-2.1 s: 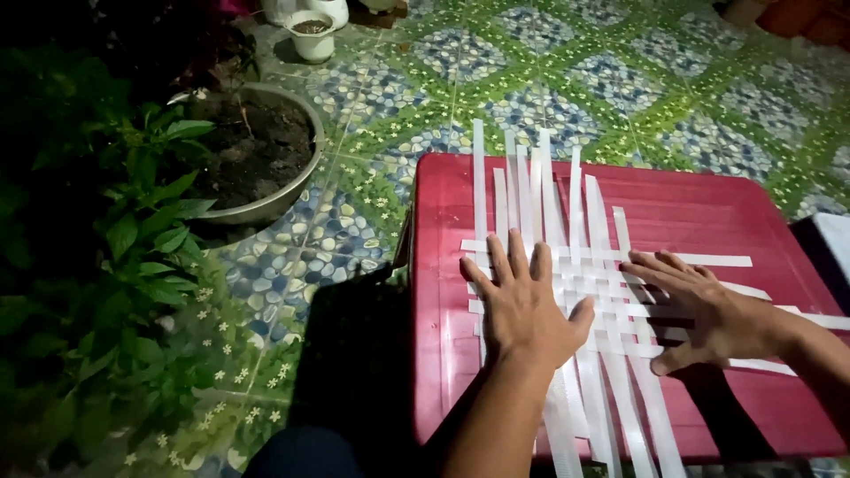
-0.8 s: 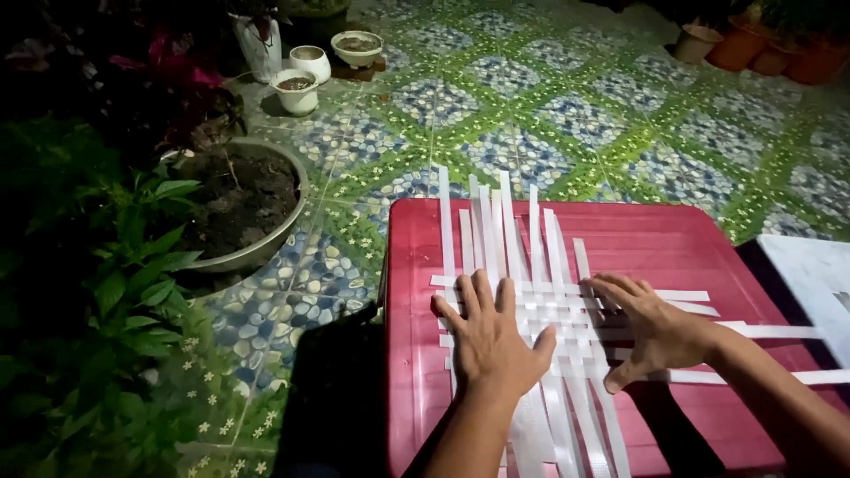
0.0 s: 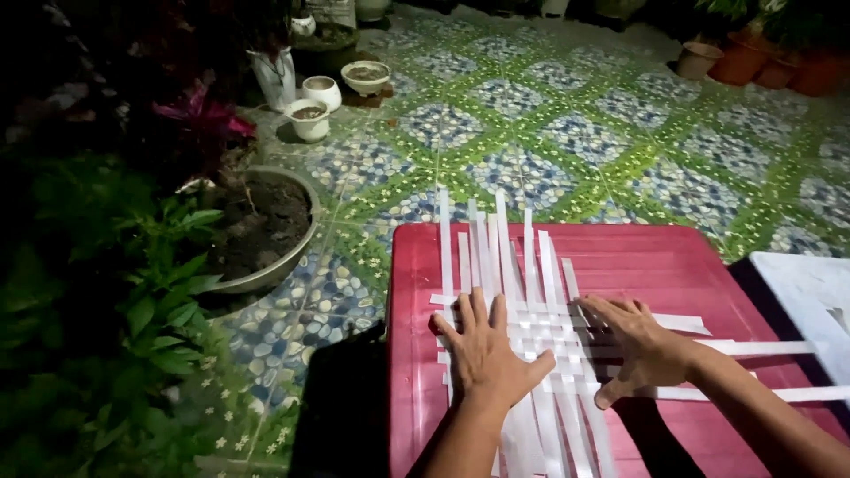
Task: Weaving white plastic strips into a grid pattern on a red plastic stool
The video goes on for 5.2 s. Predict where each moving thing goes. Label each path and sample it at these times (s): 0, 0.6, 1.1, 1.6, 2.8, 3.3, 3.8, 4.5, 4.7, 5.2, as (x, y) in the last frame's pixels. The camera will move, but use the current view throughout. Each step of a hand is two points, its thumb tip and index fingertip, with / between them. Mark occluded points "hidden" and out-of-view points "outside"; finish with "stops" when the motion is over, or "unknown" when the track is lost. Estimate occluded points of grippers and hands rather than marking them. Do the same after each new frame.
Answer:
left hand: (553, 353)/(498, 295) (552, 349)/(496, 297) (553, 347)/(498, 295) (552, 348)/(495, 298) (538, 342)/(498, 301) (529, 341)/(497, 306) stops
right hand: (597, 408)/(576, 303) (589, 411)/(562, 304) (588, 411)/(554, 304) (593, 412)/(554, 308) (592, 412)/(555, 314) (590, 413)/(556, 313) (589, 412)/(555, 315) stops

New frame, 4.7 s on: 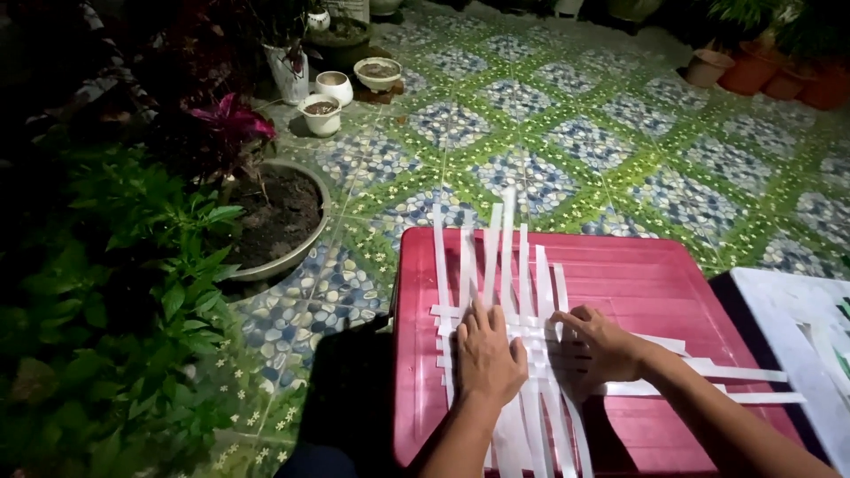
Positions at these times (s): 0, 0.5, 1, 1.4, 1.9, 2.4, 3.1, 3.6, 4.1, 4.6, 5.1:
white plastic strip: (568, 372) (568, 375) (565, 366) (573, 363) (588, 366) (588, 371) (596, 372) (598, 370) (597, 368) (602, 374) (604, 377)
right hand: (576, 404)/(549, 319) (575, 396)/(554, 319) (568, 351)/(553, 328) (570, 342)/(553, 320) (569, 347)/(557, 334) (567, 368)/(567, 345) (568, 368)/(561, 331) (569, 362)/(565, 330) (567, 364)/(565, 335) (568, 382)/(565, 334) (565, 375)/(559, 323)

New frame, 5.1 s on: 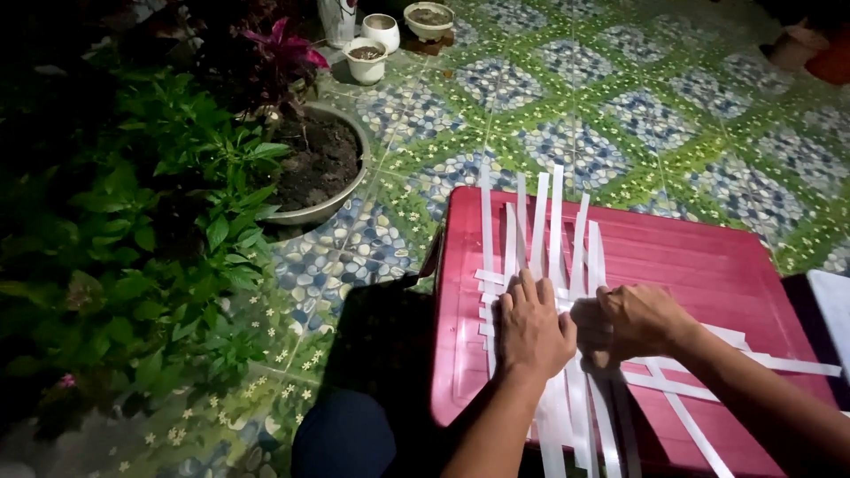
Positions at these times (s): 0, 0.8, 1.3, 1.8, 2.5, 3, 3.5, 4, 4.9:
white plastic strip: (651, 365) (653, 368) (658, 374) (656, 372) (661, 373) (671, 377) (657, 352) (659, 357) (638, 366)
right hand: (607, 358)/(608, 303) (604, 373)/(596, 303) (609, 378)/(602, 312) (611, 376)/(600, 305) (623, 401)/(607, 291) (621, 398)/(603, 293) (631, 400)/(644, 330) (656, 396)/(669, 372) (644, 427)/(648, 402)

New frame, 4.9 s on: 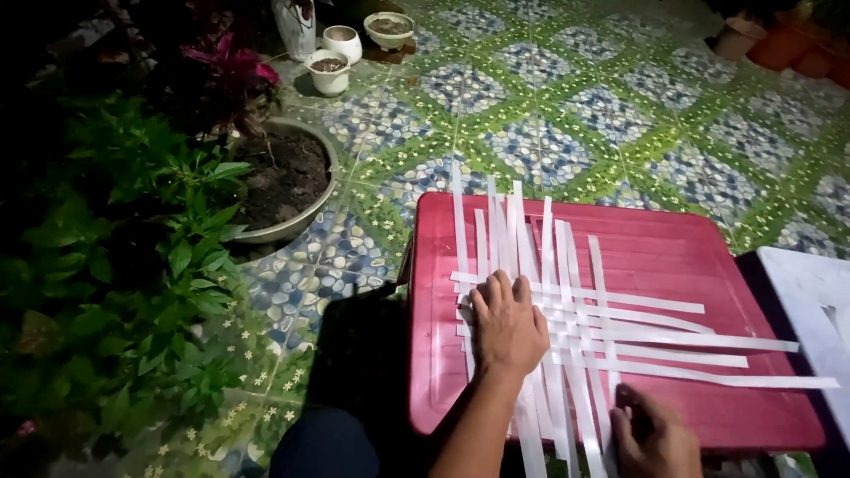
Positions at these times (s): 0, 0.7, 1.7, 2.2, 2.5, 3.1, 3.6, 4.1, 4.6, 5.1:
white plastic strip: (610, 353) (608, 353) (603, 343) (604, 340) (594, 331) (590, 328) (585, 326) (585, 328) (586, 332) (584, 337)
left hand: (538, 309)/(520, 279) (538, 310)/(520, 279) (585, 300)/(547, 266) (599, 340)/(578, 283) (600, 336)/(579, 279) (600, 337)/(580, 281) (601, 340)/(567, 273) (599, 334)/(584, 296) (584, 338)/(575, 323) (581, 350)/(566, 285)
right hand: (619, 412)/(621, 387) (625, 386)/(620, 313) (603, 392)/(595, 290) (598, 395)/(592, 289) (591, 391)/(582, 285) (598, 385)/(582, 286) (594, 383)/(582, 279) (597, 385)/(580, 283) (595, 388)/(560, 273) (582, 375)/(566, 281)

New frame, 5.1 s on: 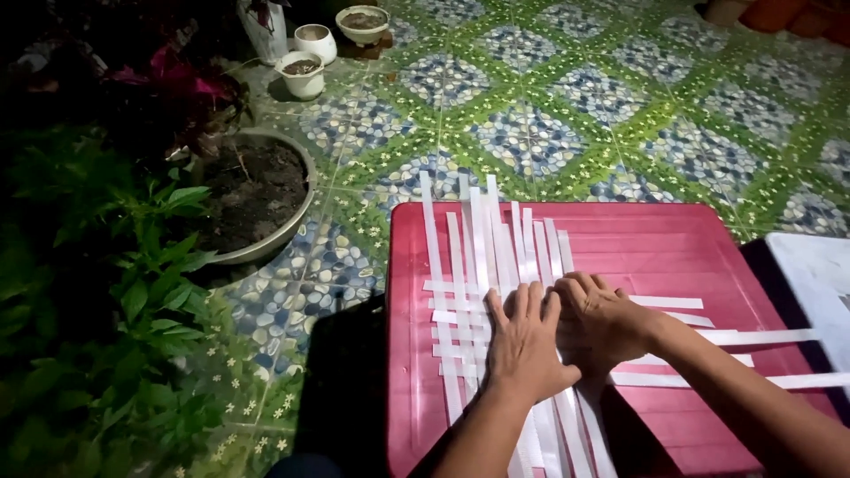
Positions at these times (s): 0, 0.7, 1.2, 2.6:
left hand: (577, 369)/(557, 297) (577, 367)/(554, 289) (590, 353)/(542, 288) (574, 351)/(548, 335)
right hand: (581, 392)/(558, 288) (588, 390)/(558, 292) (513, 317)/(497, 272) (559, 289)/(562, 284)

